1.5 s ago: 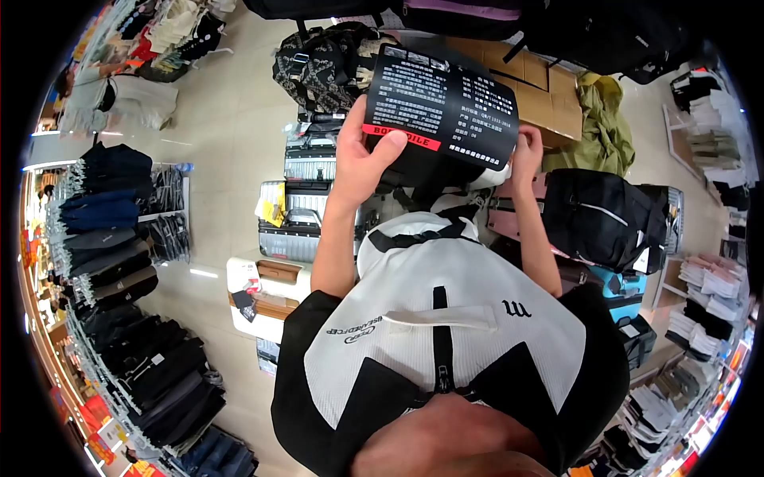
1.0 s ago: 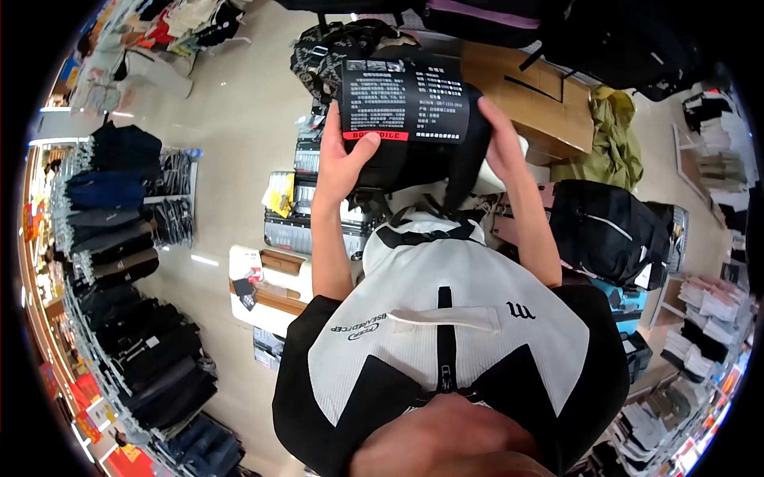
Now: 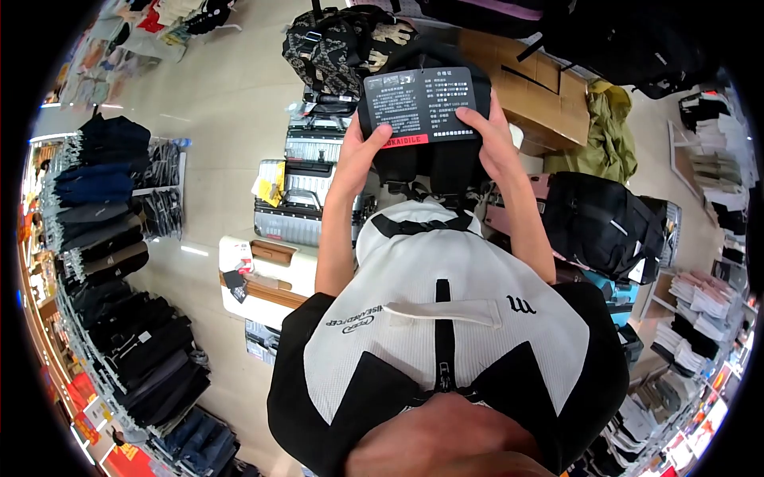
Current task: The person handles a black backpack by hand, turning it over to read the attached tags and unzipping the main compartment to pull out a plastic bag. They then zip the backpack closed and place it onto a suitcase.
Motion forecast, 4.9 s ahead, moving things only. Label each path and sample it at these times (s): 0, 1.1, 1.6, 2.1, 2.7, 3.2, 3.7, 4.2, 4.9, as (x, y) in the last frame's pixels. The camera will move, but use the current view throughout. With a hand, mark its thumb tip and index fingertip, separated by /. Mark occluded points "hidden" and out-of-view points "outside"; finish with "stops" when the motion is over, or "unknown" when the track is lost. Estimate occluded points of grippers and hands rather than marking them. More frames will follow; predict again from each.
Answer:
black backpack: (426, 119) (419, 133) (424, 130) (418, 127) (422, 135) (419, 142) (427, 143) (429, 147) (425, 149)
black and red product tag: (421, 107) (413, 108) (401, 112) (356, 85) (373, 98) (381, 98) (382, 110) (395, 115) (397, 127)
left hand: (388, 124)/(382, 102) (388, 139)/(343, 104) (379, 126)/(364, 112) (336, 105)/(356, 111) (376, 114)/(384, 108) (360, 118)/(376, 111) (417, 148)/(396, 119) (409, 145)/(403, 136) (401, 147)/(402, 140)
right hand: (458, 109)/(466, 84) (462, 112)/(459, 92) (459, 108)/(453, 94) (454, 109)/(447, 94) (429, 124)/(443, 98) (426, 136)/(438, 106) (438, 132)/(442, 110) (429, 140)/(445, 110) (440, 127)/(446, 109)

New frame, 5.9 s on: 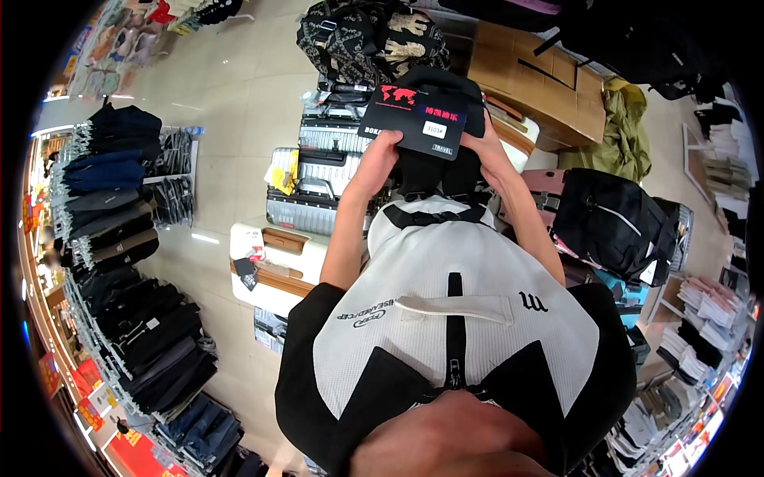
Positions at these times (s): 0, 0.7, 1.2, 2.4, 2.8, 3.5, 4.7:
black backpack: (439, 137) (446, 133) (442, 141) (441, 144) (437, 145) (435, 145) (443, 191)
black and red product tag: (413, 120) (407, 119) (402, 106) (396, 87) (392, 86) hidden (445, 198)
left hand: (399, 131)/(411, 118) (413, 136)/(396, 104) (399, 121)/(388, 102) (391, 122)/(381, 108) (385, 123)/(383, 115) (410, 144)/(394, 137) (411, 209)/(411, 202)
right hand: (453, 133)/(465, 103) (463, 128)/(464, 111) (455, 139)/(455, 125) (447, 142)/(452, 126) (448, 146)/(454, 130) (441, 155)/(457, 133) (477, 191)/(470, 168)

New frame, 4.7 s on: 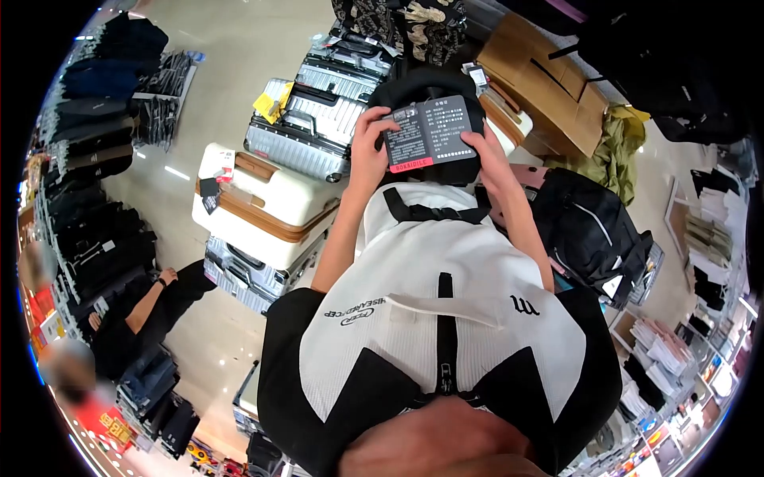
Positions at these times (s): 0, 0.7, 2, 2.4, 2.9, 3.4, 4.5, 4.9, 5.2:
black backpack: (430, 126) (445, 170) (353, 167) (366, 165) (370, 162) (372, 162) (326, 114) (289, 129) (235, 185)
black and red product tag: (430, 134) (435, 167) (292, 143) (336, 149) (316, 131) (366, 141) (247, 54) hidden hidden
left hand: (393, 138)/(395, 128) (404, 191)/(388, 170) (270, 155)/(282, 144) (332, 169)/(333, 147) (304, 146)/(301, 135) (358, 166)/(364, 143) (230, 66)/(265, 29) (114, 102)/(203, 10) (86, 148)/(174, 15)
right hand: (463, 133)/(460, 115) (470, 161)/(458, 139) (376, 155)/(372, 132) (389, 133)/(375, 127) (393, 138)/(383, 128) (398, 122)/(382, 117) (346, 34)/(341, 29) outside (453, 77)/(442, 64)

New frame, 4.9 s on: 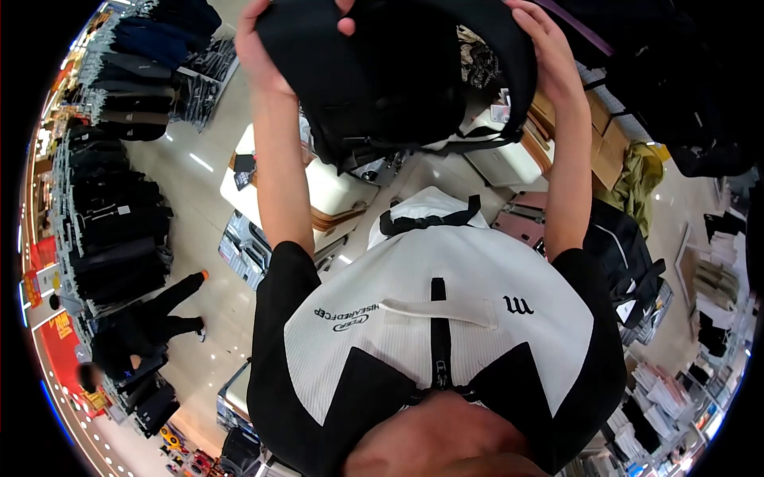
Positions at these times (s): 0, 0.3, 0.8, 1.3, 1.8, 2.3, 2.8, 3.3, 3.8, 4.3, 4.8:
black backpack: (384, 74) (362, 71) (352, 97) (360, 123) (398, 117) (415, 122) (393, 83) (374, 90) (431, 116) (427, 100) (408, 72)
left hand: outside outside (253, 23)/outside (237, 93)/(334, 56) (312, 119)/(331, 119) (351, 105)/(355, 101) (341, 85)/(316, 48) (298, 104)/(283, 62) (374, 134)/(363, 107) (384, 124)/(365, 92) (399, 96)/(366, 51)
right hand: (517, 6)/outside (518, 61)/(513, 49) (380, 154)/(358, 126) (416, 178)/(402, 166) (424, 168)/(423, 157) (426, 175)/(428, 165) (435, 164)/(420, 146) (434, 155)/(423, 148) (408, 200)/(408, 191) (432, 156)/(438, 150) (489, 62)/(495, 58)

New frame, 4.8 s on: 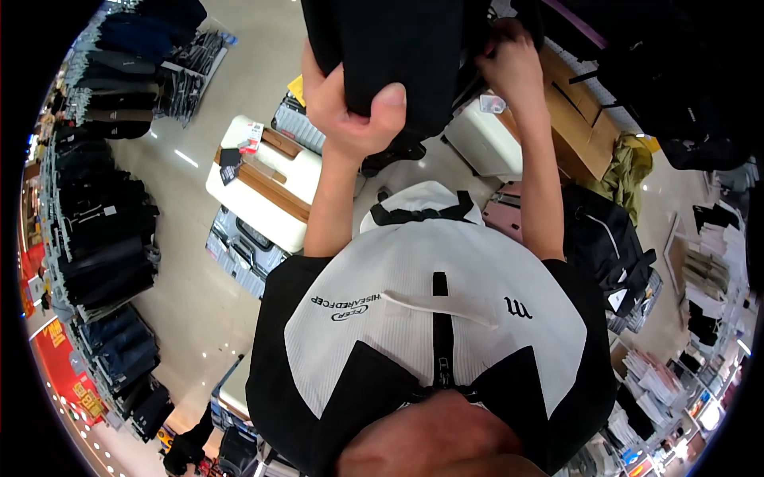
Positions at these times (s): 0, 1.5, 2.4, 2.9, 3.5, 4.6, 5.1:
black backpack: (406, 60) (415, 78) (402, 72) (405, 99) (382, 102) (375, 92) (399, 80)
black and red product tag: hidden (471, 76) (500, 60) (476, 68) (491, 100) (478, 195) (496, 170)
left hand: (402, 82)/(367, 34) (394, 92)/(386, 67) (362, 65)/(349, 40) (331, 66)/(326, 32) (282, 136)/(275, 67) (274, 130)/(281, 82) (296, 116)/(314, 77)
right hand: (486, 51)/(492, 48) (449, 108)/(434, 95) (455, 77)/(449, 61) (437, 154)/(421, 144) (428, 161)/(423, 111) (368, 152)/(357, 133) (400, 105)/(404, 79)

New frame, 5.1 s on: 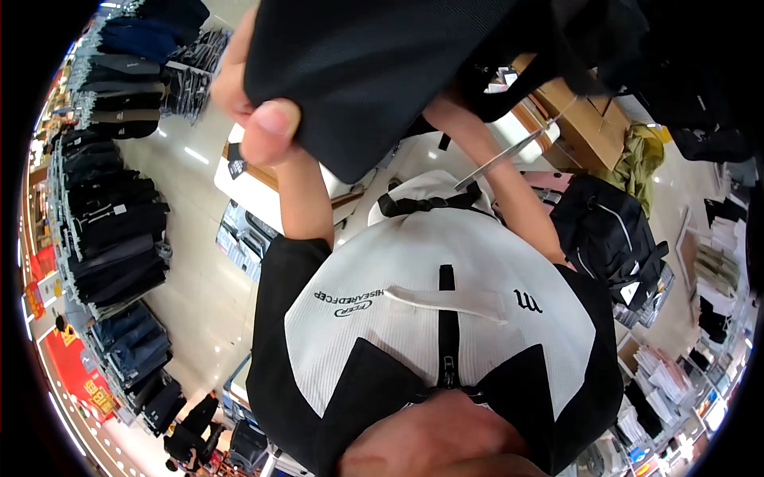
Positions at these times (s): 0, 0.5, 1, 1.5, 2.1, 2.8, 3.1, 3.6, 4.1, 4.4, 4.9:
black backpack: (400, 66) (432, 52) (395, 53) (399, 36) (402, 50) (407, 65) (435, 67) (436, 82) (452, 82) (444, 85) (444, 88)
black and red product tag: (504, 155) (502, 75) (435, 49) (450, 5) (455, 2) (545, 47) (524, 44) (498, 47) (515, 66) (505, 62) (520, 74)
left hand: (288, 101)/(308, 62) (367, 63)/(371, 56) (250, 51)/(295, 8) (232, 14)/outside (222, 19)/outside (259, 33)/(285, 43) (354, 11)/outside (357, 13)/(378, 12) (389, 25)/(406, 6) (367, 19)/(389, 13) (381, 29)/(401, 17)
right hand: (404, 93)/(408, 66) (418, 97)/(419, 81) (476, 187)/(446, 179) (525, 76)/(520, 57) (529, 100)/(496, 88) (506, 77)/(504, 55) (491, 77)/(486, 53) (504, 102)/(501, 96) (508, 113)/(508, 107) (491, 132)/(479, 122) (438, 129)/(427, 111)

